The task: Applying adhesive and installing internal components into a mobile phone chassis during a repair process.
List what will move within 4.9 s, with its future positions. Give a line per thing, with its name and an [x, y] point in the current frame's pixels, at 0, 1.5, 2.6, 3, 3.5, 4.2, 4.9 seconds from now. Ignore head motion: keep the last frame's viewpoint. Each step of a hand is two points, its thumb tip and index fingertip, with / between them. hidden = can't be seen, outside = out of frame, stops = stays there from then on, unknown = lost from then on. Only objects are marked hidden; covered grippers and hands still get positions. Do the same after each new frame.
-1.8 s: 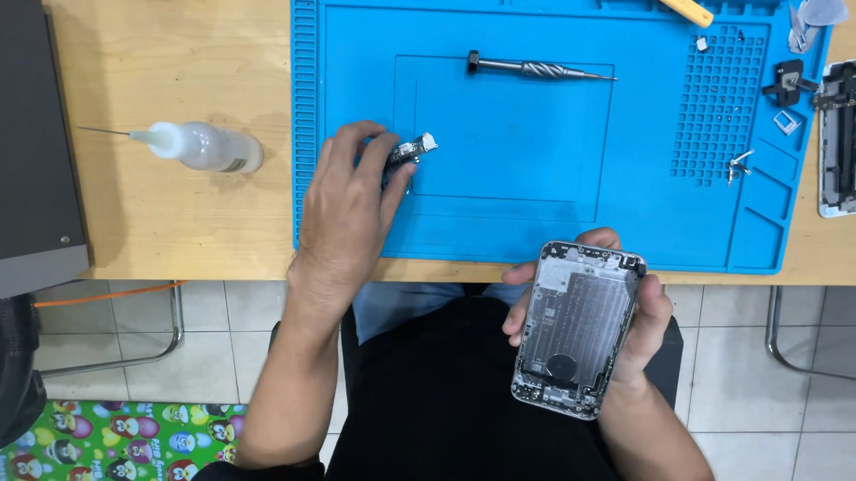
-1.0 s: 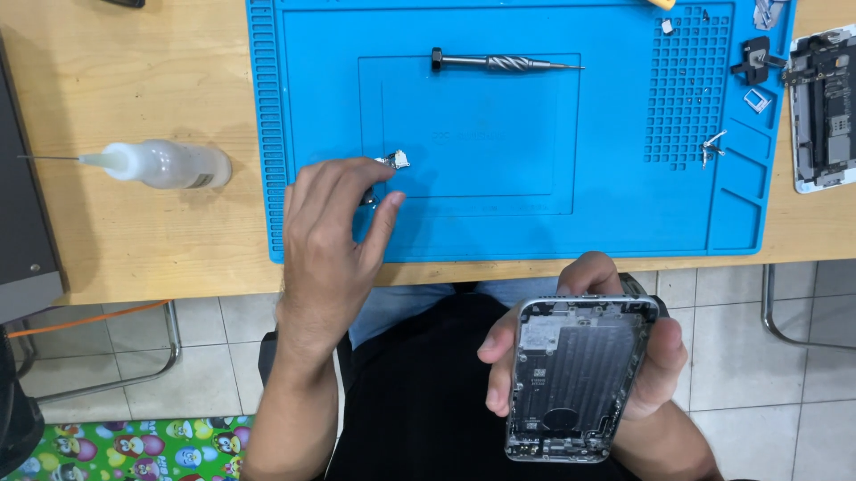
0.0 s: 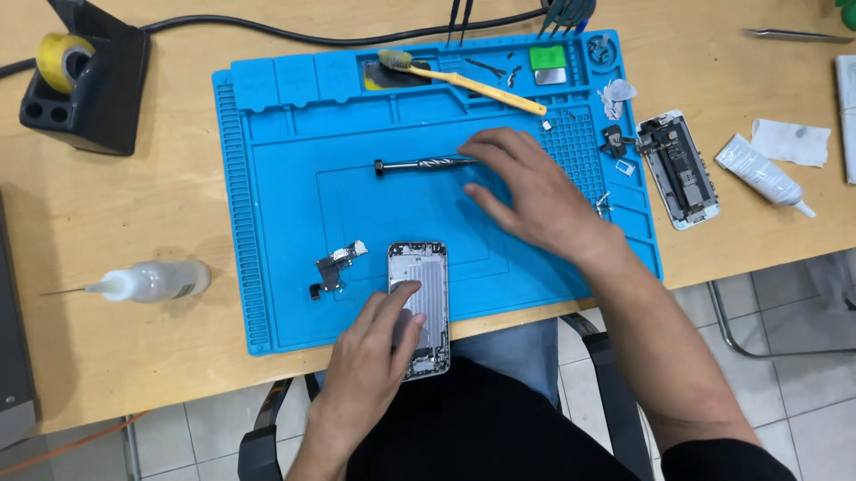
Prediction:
silver phone chassis: [419, 309] [400, 275] [394, 276] [392, 277] [391, 277] [400, 273] [401, 268]
metal precision screwdriver: [431, 164] [467, 253] [460, 254] [472, 241] [463, 239] [479, 244] [474, 251]
left hand: [419, 320]/[418, 283] [446, 315]/[425, 268] [439, 310]/[425, 270] [439, 308]/[421, 270] [437, 305]/[418, 269] [440, 310]/[425, 268] [434, 301]/[428, 264]
right hand: [465, 191]/[458, 150] [442, 261]/[446, 239] [428, 257]/[444, 244] [437, 248]/[459, 245] [434, 249]/[450, 237] [450, 260]/[465, 241] [444, 262]/[455, 244]

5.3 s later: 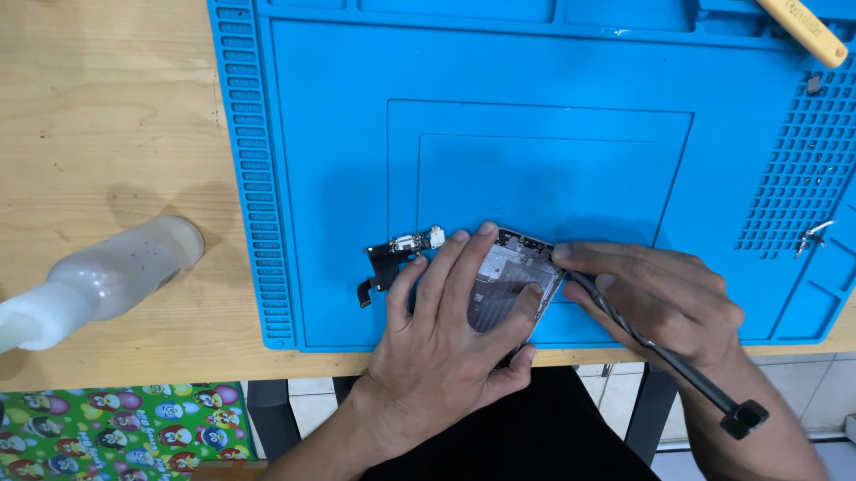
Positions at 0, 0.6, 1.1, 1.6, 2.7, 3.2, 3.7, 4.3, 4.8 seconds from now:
silver phone chassis: [503, 297] [503, 302] [509, 353] [500, 341] [537, 326] [539, 313] [537, 314] [544, 320] [543, 323]
black charging port flex cable: [399, 254] [399, 254] [399, 254] [401, 258] [523, 256] [533, 229] [534, 231] stops
metal precision screwdriver: [637, 333] [647, 318] [640, 133] [649, 129] stops
left hand: [531, 338]/[534, 290] [530, 344]/[533, 296] [552, 374]/[541, 317] [402, 293]/[398, 282] [504, 298]/[516, 294] [513, 268]/[523, 254] [521, 263]/[530, 250] [516, 259]/[531, 257] [531, 266]/[531, 259]
right hand: [564, 291]/[599, 292] [564, 284]/[600, 286] [640, 173]/[674, 164] [465, 415]/[475, 409] [596, 308]/[602, 300] [565, 241]/[574, 229] [556, 239]/[574, 217] [560, 243]/[566, 247] [562, 247]/[566, 242]

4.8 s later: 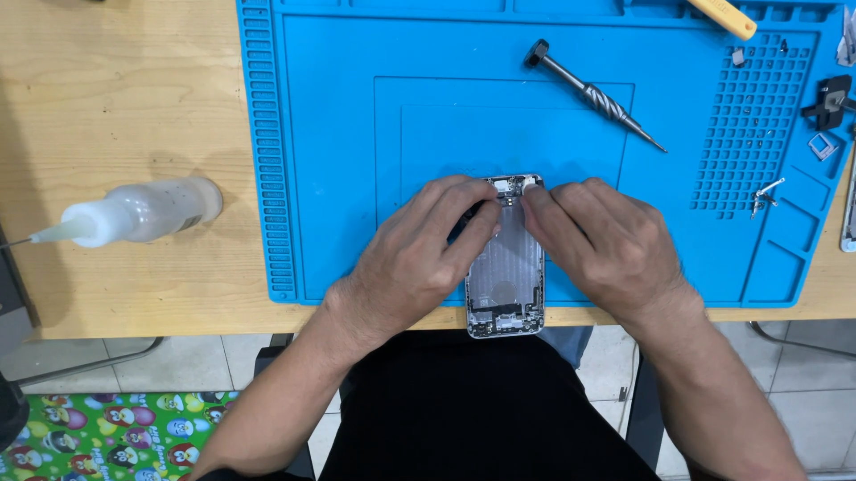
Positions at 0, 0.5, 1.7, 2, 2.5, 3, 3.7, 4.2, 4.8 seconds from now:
black charging port flex cable: [506, 191] [507, 189] [517, 182] [521, 183] [503, 194] [513, 186] [515, 185] [496, 191] [495, 194]
left hand: [495, 210]/[495, 202] [491, 208]/[493, 207] [502, 187]/[501, 186] [504, 169]/[502, 178] [502, 185]/[512, 151] [492, 177]/[501, 164] [492, 175]/[508, 165] [469, 177]/[486, 166] [403, 209]/[471, 181]
right hand: [526, 201]/[530, 196] [526, 194]/[531, 167] [530, 189]/[534, 163] [533, 187]/[537, 166] [536, 219]/[517, 199] [527, 224]/[516, 202] [540, 217]/[518, 202] [540, 217]/[504, 204] [507, 227]/[486, 209]

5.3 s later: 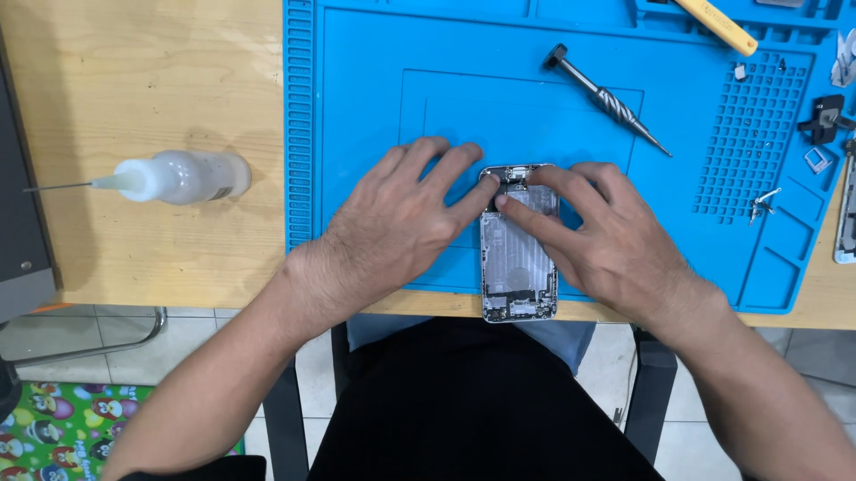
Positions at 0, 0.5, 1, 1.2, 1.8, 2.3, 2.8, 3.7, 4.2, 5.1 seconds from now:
silver phone chassis: [519, 243] [524, 245] [526, 242] [524, 242] [521, 244] [523, 243] [522, 257] [571, 387] [572, 404] [561, 406]
black charging port flex cable: [510, 180] [518, 179] [521, 175] [519, 175] [517, 174] [519, 180] [516, 190] [585, 340] [591, 361] [581, 355]
left hand: [459, 191]/[489, 174] [473, 225]/[488, 204] [482, 234]/[505, 189] [483, 226]/[506, 186] [480, 242]/[506, 182] [515, 212]/[507, 161] [527, 234]/[506, 172] [551, 384]/[577, 331] [569, 374]/[572, 365] [556, 364]/[560, 361]
right hand: [525, 221]/[504, 200] [585, 207]/[555, 189] [549, 213]/[529, 186] [549, 211]/[531, 186] [544, 214]/[526, 177] [536, 236]/[572, 171] [532, 244]/[557, 187] [607, 339]/[620, 307] [607, 358]/[611, 336] [598, 360]/[604, 343]

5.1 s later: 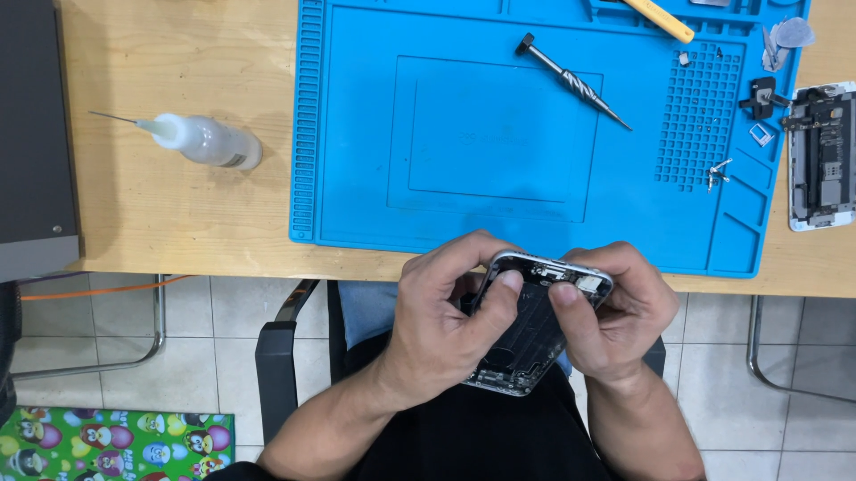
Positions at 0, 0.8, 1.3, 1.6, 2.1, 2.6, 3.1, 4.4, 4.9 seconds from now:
silver phone chassis: [527, 323] [522, 315] [516, 306] [516, 306] [520, 298] [531, 281] [530, 280] [517, 297] [521, 302]
black charging port flex cable: [543, 277] [536, 268] [533, 258] [533, 254] [534, 253] hidden hidden [528, 250] hidden
left hand: [517, 272]/[522, 274] [517, 253]/[523, 261] [514, 245]/[517, 256] [517, 240]/[523, 256] [515, 246]/[526, 251] [536, 273]/[543, 260] [529, 271]/[536, 262] [510, 244]/[522, 246] [518, 257]/[521, 268]
right hand: [560, 285]/[567, 277] [553, 275]/[560, 268] [546, 263]/[554, 262] [544, 259]/[551, 253] [539, 262]/[539, 253] [540, 273]/[541, 267] [532, 277]/[532, 268] [537, 242]/[531, 255] [531, 260]/[530, 269]

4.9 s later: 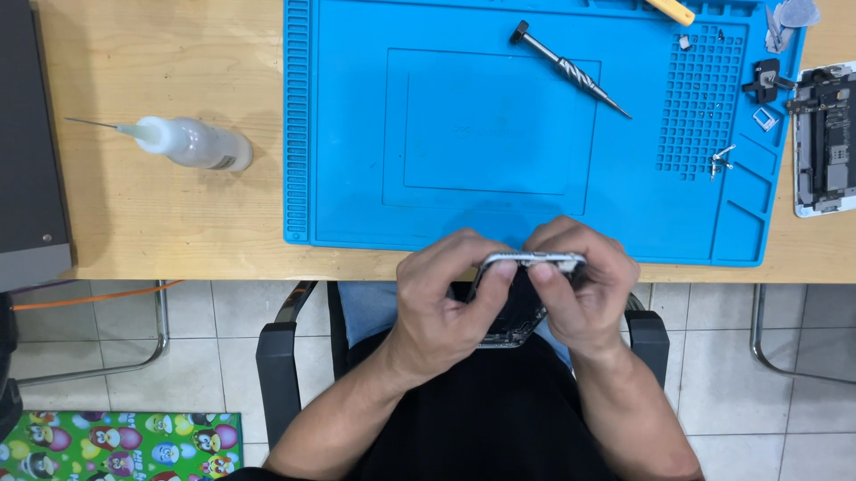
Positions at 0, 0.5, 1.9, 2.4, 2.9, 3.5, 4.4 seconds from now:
silver phone chassis: [519, 301] [558, 365] [529, 379] [525, 322] [542, 354] [547, 355] [491, 208]
black charging port flex cable: hidden hidden [541, 323] [526, 270] [549, 291] [547, 302] [455, 161]
left hand: [514, 256]/[517, 267] [519, 349]/[544, 329] [516, 321]/[526, 296] [511, 273]/[516, 238] [516, 268]/[502, 290] [515, 287]/[501, 303] [444, 149]/[454, 137]
right hand: [529, 258]/[527, 266] [564, 378]/[558, 346] [550, 321]/[563, 259] [532, 271]/[563, 197] [543, 297]/[583, 195] [549, 307]/[572, 229] [659, 259]/[745, 119]

